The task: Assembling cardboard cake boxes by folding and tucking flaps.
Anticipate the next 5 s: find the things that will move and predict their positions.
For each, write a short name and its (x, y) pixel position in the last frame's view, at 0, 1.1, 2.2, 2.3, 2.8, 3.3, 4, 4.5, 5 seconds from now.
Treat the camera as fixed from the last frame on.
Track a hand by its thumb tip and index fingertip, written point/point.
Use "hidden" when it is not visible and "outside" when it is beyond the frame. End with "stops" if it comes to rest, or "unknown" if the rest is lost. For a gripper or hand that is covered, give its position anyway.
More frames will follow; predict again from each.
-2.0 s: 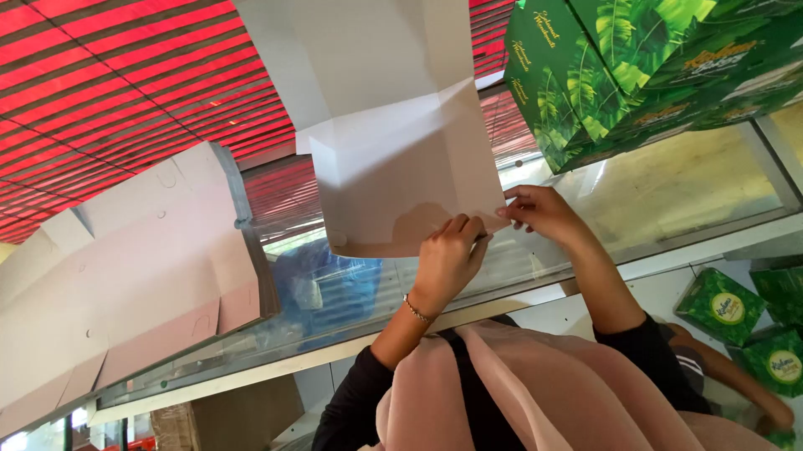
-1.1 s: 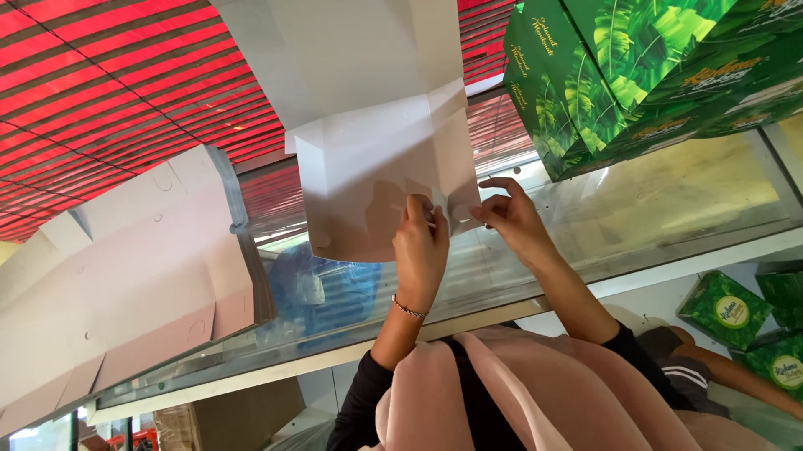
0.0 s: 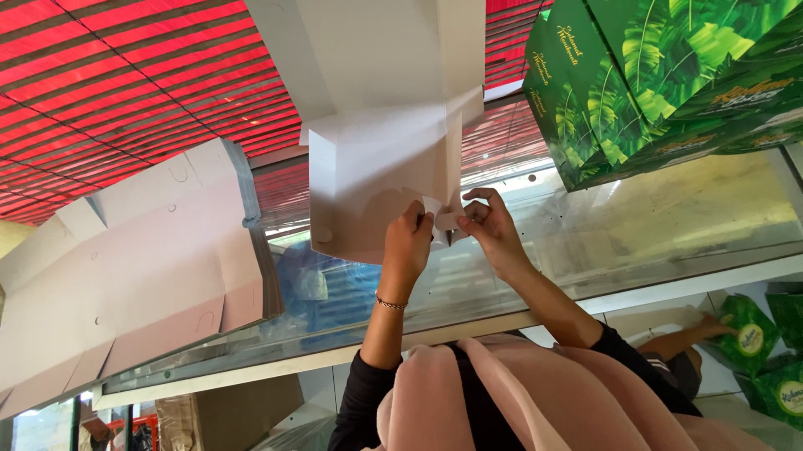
green cardboard cake box with white interior: (386, 123) (379, 122) (375, 123) (375, 122) (369, 119) (371, 121) (365, 126) (387, 122) (382, 117)
left hand: (429, 213)/(425, 224) (427, 217)/(421, 228) (436, 237)/(431, 227) (438, 239)/(435, 232) (439, 237)/(441, 226) (429, 226)/(435, 217) (374, 212)/(376, 196) (346, 209)/(340, 190) (348, 212)/(333, 189)
right hand: (461, 220)/(466, 198) (442, 226)/(463, 191) (448, 217)/(458, 190) (447, 218)/(457, 190) (459, 213)/(463, 189) (458, 208)/(457, 189) (451, 218)/(449, 195) (371, 179)/(376, 167) (283, 164)/(312, 142)

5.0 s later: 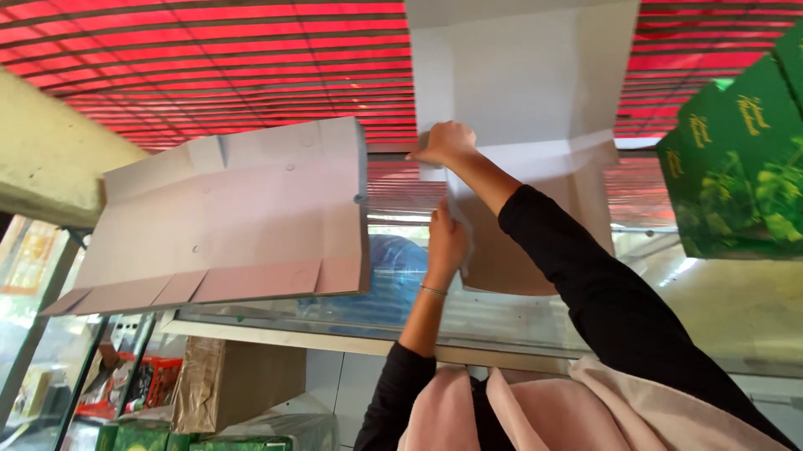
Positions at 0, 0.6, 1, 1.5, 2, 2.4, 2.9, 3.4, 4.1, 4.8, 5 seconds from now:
green cardboard cake box with white interior: (521, 144) (535, 149) (543, 143) (544, 149) (544, 149) (563, 145) (549, 154) (550, 160) (545, 161) (538, 177) (525, 176)
left hand: (453, 223)/(446, 196) (454, 222)/(448, 195) (452, 223)/(452, 198) (456, 221)/(454, 195) (457, 223)/(456, 197) (451, 223)/(452, 197) (458, 215)/(458, 205) (455, 212)/(454, 209) (450, 201)/(444, 195) (447, 222)/(442, 218) (444, 227)/(440, 226)
right hand: (407, 158)/(438, 147) (435, 137)/(439, 129) (453, 140)/(451, 134) (461, 135)/(480, 121) (461, 139)/(465, 138) (475, 142)/(480, 143) (468, 155)/(484, 142) (469, 149)/(477, 158) (480, 153)/(486, 150) (464, 187)/(472, 189) (456, 204)/(462, 201)

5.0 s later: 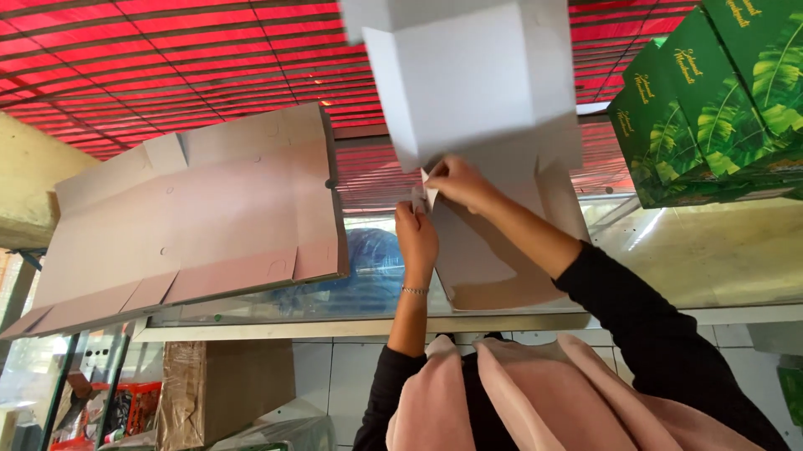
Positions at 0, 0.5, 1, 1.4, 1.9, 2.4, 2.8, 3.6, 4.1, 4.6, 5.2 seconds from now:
green cardboard cake box with white interior: (492, 148) (489, 150) (488, 147) (486, 145) (485, 146) (481, 143) (478, 142) (474, 140) stops
left hand: (419, 207)/(414, 206) (411, 205)/(409, 202) (408, 200)/(400, 197) (406, 199)/(398, 197) (411, 196)/(396, 197) (405, 197)/(394, 199) (412, 197)/(398, 196) (420, 193)/(392, 190) (415, 197)/(393, 189) (412, 193)/(397, 190) (406, 190)/(395, 197)
right hand: (428, 183)/(434, 180) (432, 197)/(435, 184) (434, 200)/(433, 183) (433, 201)/(431, 185) (431, 201)/(426, 187) (426, 188)/(421, 189) (421, 189)/(422, 194) (411, 178)/(410, 182) (415, 187)/(409, 183) (410, 193)/(411, 192) (444, 203)/(447, 193)

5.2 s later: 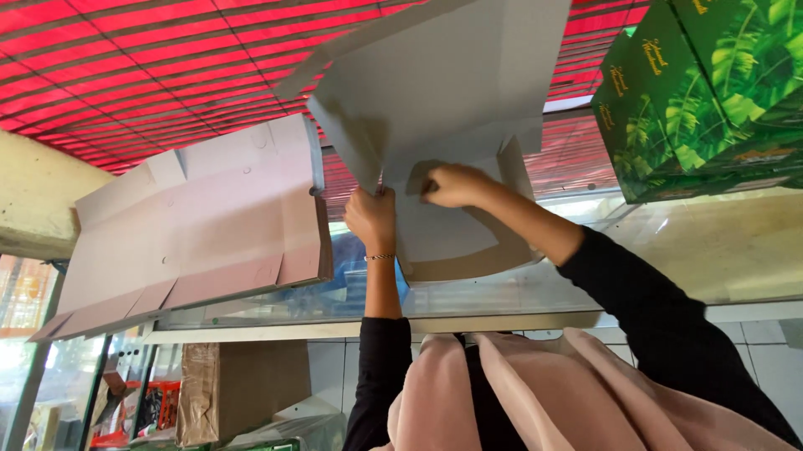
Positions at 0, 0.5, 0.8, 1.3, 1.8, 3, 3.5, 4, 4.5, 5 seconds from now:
green cardboard cake box with white interior: (445, 140) (458, 136) (452, 135) (443, 127) (438, 122) (422, 133) (422, 128) (421, 127) stops
left hand: (384, 190)/(374, 198) (391, 187)/(378, 188) (396, 190)/(384, 206) (500, 146)/(484, 135) (491, 128)/(482, 126) (471, 146)/(466, 145) (469, 152)/(460, 150) (488, 156)/(468, 149) (485, 150)/(473, 159) (477, 153)/(470, 151)
right hand: (423, 202)/(427, 192) (520, 171)/(536, 148) (521, 171)/(542, 135) (516, 180)/(522, 151) (508, 183)/(513, 145) (503, 149)/(499, 156) (494, 145)/(491, 154) (489, 146)/(486, 153) (487, 147)/(489, 154) (494, 140)/(491, 147)

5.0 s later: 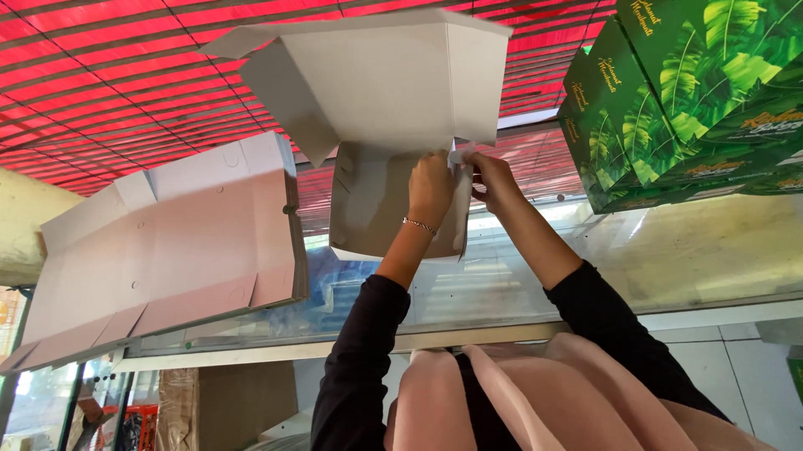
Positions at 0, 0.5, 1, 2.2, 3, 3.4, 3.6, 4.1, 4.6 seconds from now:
green cardboard cake box with white interior: (391, 138) (391, 187) (381, 165) (372, 148) (368, 147) (377, 137) (383, 146) (403, 176) (403, 167)
left hand: (451, 168)/(444, 165) (456, 167)/(447, 164) (442, 135)/(434, 129) (434, 147)/(432, 154) (432, 149)/(431, 152) (439, 141)/(439, 149) (441, 145)/(438, 142) (445, 141)/(446, 139) (441, 136)/(446, 134)
right hand: (468, 155)/(465, 161) (470, 152)/(464, 158) (463, 145)/(461, 153) (444, 158)/(450, 162) (452, 154)/(458, 158) (441, 147)/(455, 156) (443, 146)/(456, 149) (447, 143)/(433, 129) (431, 144)/(430, 130)

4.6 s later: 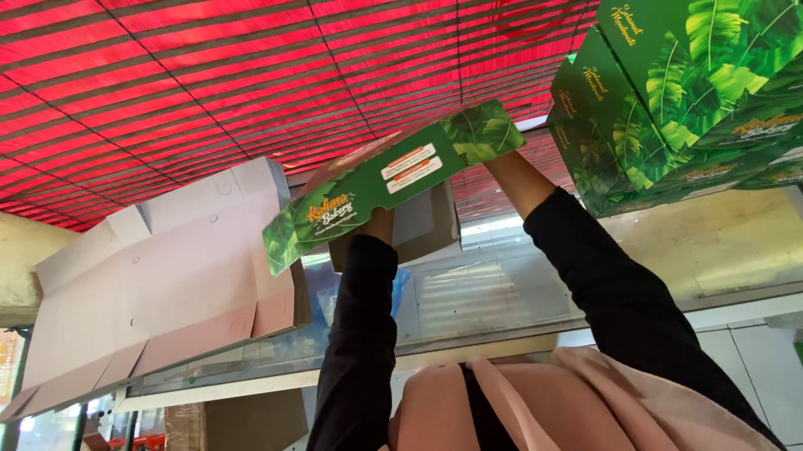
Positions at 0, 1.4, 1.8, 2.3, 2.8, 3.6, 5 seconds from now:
green cardboard cake box with white interior: (391, 182) (393, 156) (392, 155) (387, 156) (398, 164) (386, 165) (414, 164)
left hand: (426, 150)/(431, 147) (414, 153)/(417, 149) (314, 157)/(310, 176) (277, 126)/(259, 118) (308, 136)/(295, 110) (292, 142)/(286, 140) (345, 145)/(334, 153)
right hand: (417, 158)/(415, 144) (440, 151)/(449, 141) (441, 150)/(445, 132) (445, 141)/(452, 132) (268, 105)/(325, 135) (326, 89)/(329, 73) (363, 135)/(370, 131)

